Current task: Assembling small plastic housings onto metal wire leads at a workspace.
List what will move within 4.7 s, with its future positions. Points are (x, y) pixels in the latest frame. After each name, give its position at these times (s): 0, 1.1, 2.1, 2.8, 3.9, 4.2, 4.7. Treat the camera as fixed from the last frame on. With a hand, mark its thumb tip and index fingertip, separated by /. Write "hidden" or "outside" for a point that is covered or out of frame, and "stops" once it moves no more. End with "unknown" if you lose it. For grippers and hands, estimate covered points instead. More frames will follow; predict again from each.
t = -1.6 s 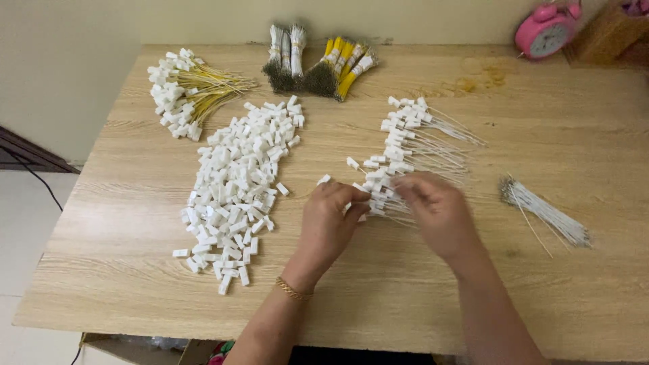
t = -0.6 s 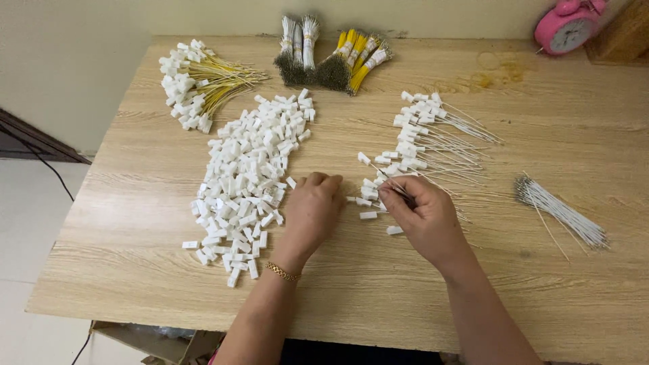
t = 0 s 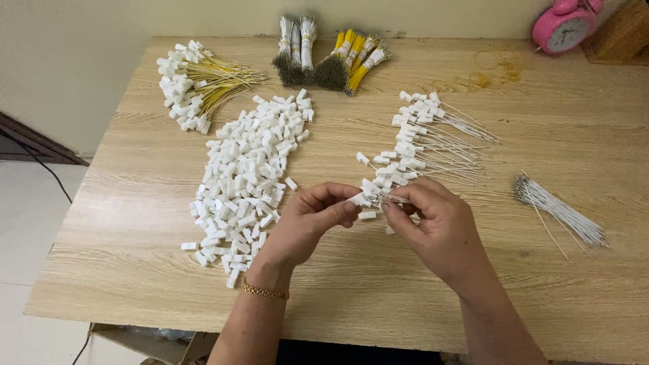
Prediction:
white plastic housing: hidden hidden hidden (360, 198) (362, 198) (368, 199) (372, 205)
left hand: (350, 206)/(357, 199) (348, 206)/(358, 199) (288, 186)/(293, 186) (348, 198)/(358, 188) (350, 198)/(359, 190) (356, 199)/(365, 191) (362, 206)/(369, 196)
right hand: (385, 210)/(385, 202) (378, 221)/(380, 211) (400, 200)/(387, 186) (381, 204)/(375, 193) (379, 208)/(377, 200) (385, 208)/(387, 205) (383, 211)/(386, 208)

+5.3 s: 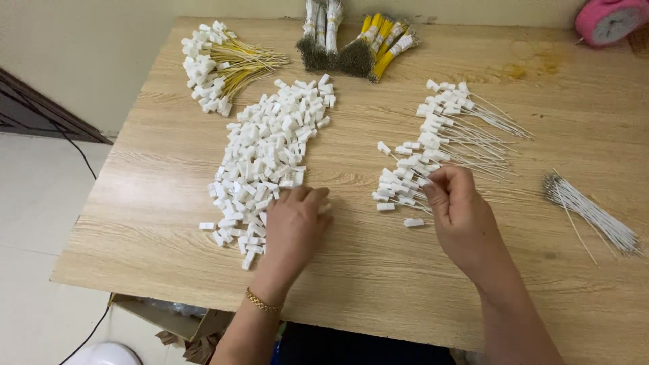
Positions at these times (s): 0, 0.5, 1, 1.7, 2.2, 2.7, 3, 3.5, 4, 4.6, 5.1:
small bunch of white wire leads: (430, 184) (427, 198) (415, 199) (408, 197) (407, 199) (418, 199) (420, 202) (412, 202) (405, 206) (407, 200) (436, 172)
left hand: (331, 218)/(324, 192) (334, 218)/(329, 205) (331, 212)/(325, 211) (379, 195)/(387, 192) (380, 197)/(388, 197) (366, 190)/(377, 190) (365, 192)/(374, 189) (366, 190)/(374, 191) (369, 192)/(375, 193) (369, 192)/(377, 194) (336, 235)/(320, 212)
right hand: (428, 185)/(434, 177) (410, 201)/(411, 196) (404, 203)/(405, 200) (405, 202)/(403, 199) (397, 204)/(396, 199) (403, 203)/(401, 199) (408, 205)/(407, 200) (400, 207)/(400, 205) (394, 207)/(398, 209) (394, 201)/(397, 204) (432, 174)/(424, 166)

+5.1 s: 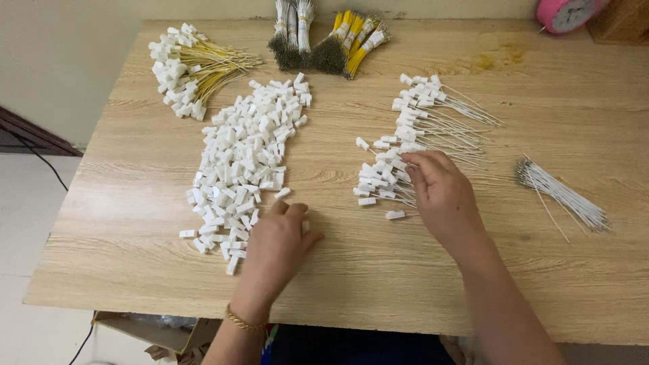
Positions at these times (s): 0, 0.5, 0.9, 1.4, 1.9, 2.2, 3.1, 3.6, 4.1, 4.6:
small bunch of white wire leads: (412, 164) (376, 199) (376, 189) (384, 195) (387, 194) hidden hidden hidden hidden hidden
white plastic housing: (305, 226) (342, 180) (347, 181) (356, 185) (362, 186) (372, 182) hidden hidden hidden hidden
white plastic housing: (282, 193) (282, 193) (282, 193) (282, 193) (282, 193) (282, 193) (282, 193) (282, 193) (282, 193) (308, 195)
small bunch of white wire leads: hidden hidden hidden hidden hidden hidden (565, 168) (613, 144) (504, 170) (400, 194)
left hand: (319, 234)/(302, 212) (336, 181)/(337, 168) (340, 183)/(340, 171) (351, 189)/(351, 176) (357, 190)/(358, 179) (367, 191)/(368, 173) (342, 231)/(342, 209) (350, 236)/(349, 214) (395, 205)/(389, 166) (288, 201)/(289, 196)
right hand: (408, 167)/(401, 159) (366, 210)/(367, 204) (375, 195)/(376, 186) (371, 198)/(378, 195) (378, 197)/(382, 192) (391, 188)/(393, 184) (575, 172)/(579, 173) (598, 144)/(601, 145) (390, 229)/(385, 218) (394, 203)/(391, 199)

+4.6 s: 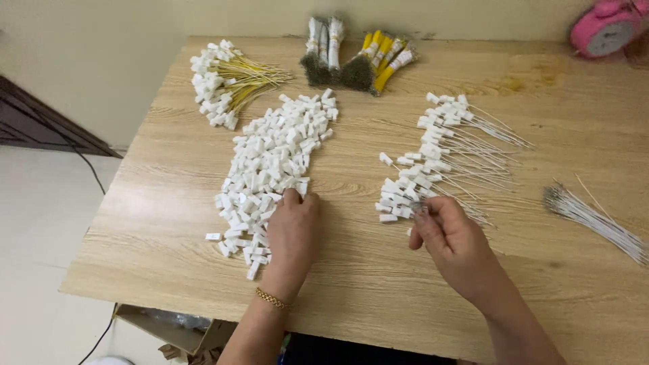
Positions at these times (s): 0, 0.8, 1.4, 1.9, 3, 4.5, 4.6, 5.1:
white plastic housing: (333, 204) (382, 211) (376, 213) (379, 213) hidden hidden hidden hidden
small bunch of white wire leads: (423, 210) (421, 216) (417, 219) (410, 221) (415, 205) (454, 241) (456, 239) (454, 203)
pile of white plastic housings: (271, 172) (271, 172) (271, 172) (271, 172) (271, 172) (284, 152) (283, 146) (283, 146)
left hand: (310, 210)/(311, 205) (369, 212)/(377, 200) (364, 211)/(370, 199) (373, 214)/(377, 204) (361, 207)/(353, 184) (321, 197)/(277, 156) (336, 188)/(297, 142) (348, 157)/(342, 158)
right hand: (417, 219)/(414, 215) (406, 219)/(402, 210) (401, 225)/(403, 216) (398, 227)/(397, 214) (407, 205)/(404, 202) (439, 245)/(437, 237) (438, 244)/(438, 238) (439, 207)/(436, 205)

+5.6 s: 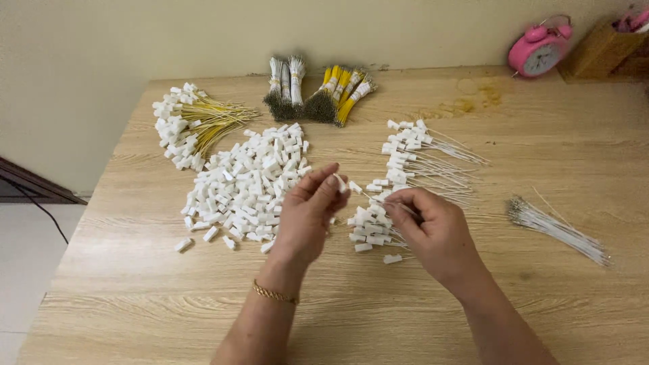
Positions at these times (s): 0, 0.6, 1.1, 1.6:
white plastic housing: (340, 184) (363, 200) (368, 207) (378, 203)
left hand: (334, 181)/(338, 168) (350, 196)/(354, 190) (356, 204)/(358, 198) (352, 203)/(349, 186)

